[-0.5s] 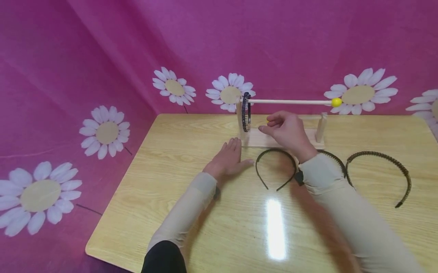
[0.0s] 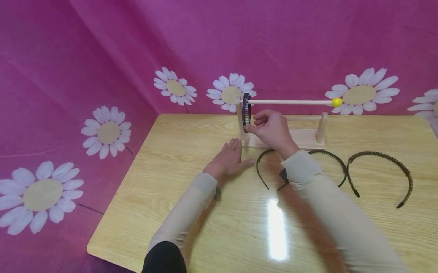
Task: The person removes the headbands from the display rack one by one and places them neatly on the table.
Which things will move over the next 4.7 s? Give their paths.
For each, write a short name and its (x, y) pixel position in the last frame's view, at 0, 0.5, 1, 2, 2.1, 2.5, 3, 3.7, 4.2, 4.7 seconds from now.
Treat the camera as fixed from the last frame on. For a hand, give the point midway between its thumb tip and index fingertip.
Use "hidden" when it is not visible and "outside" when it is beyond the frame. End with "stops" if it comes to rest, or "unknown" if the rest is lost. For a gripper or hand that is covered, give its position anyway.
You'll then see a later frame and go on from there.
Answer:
black toothed headband: (246, 110) (246, 109) (246, 108) (252, 100) (253, 98) (256, 90) (260, 81) (273, 83) (288, 98) (299, 120)
right hand: (250, 124) (245, 122) (247, 121) (256, 112) (257, 110) (262, 102) (269, 95) (288, 95) (308, 104) (322, 120)

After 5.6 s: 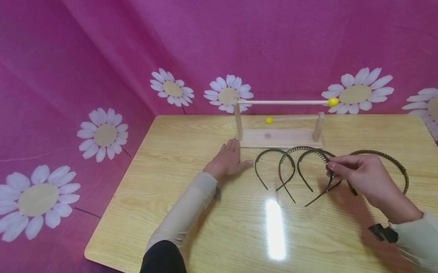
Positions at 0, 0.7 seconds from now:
black toothed headband: (306, 174) (301, 204)
right hand: (327, 161) (318, 187)

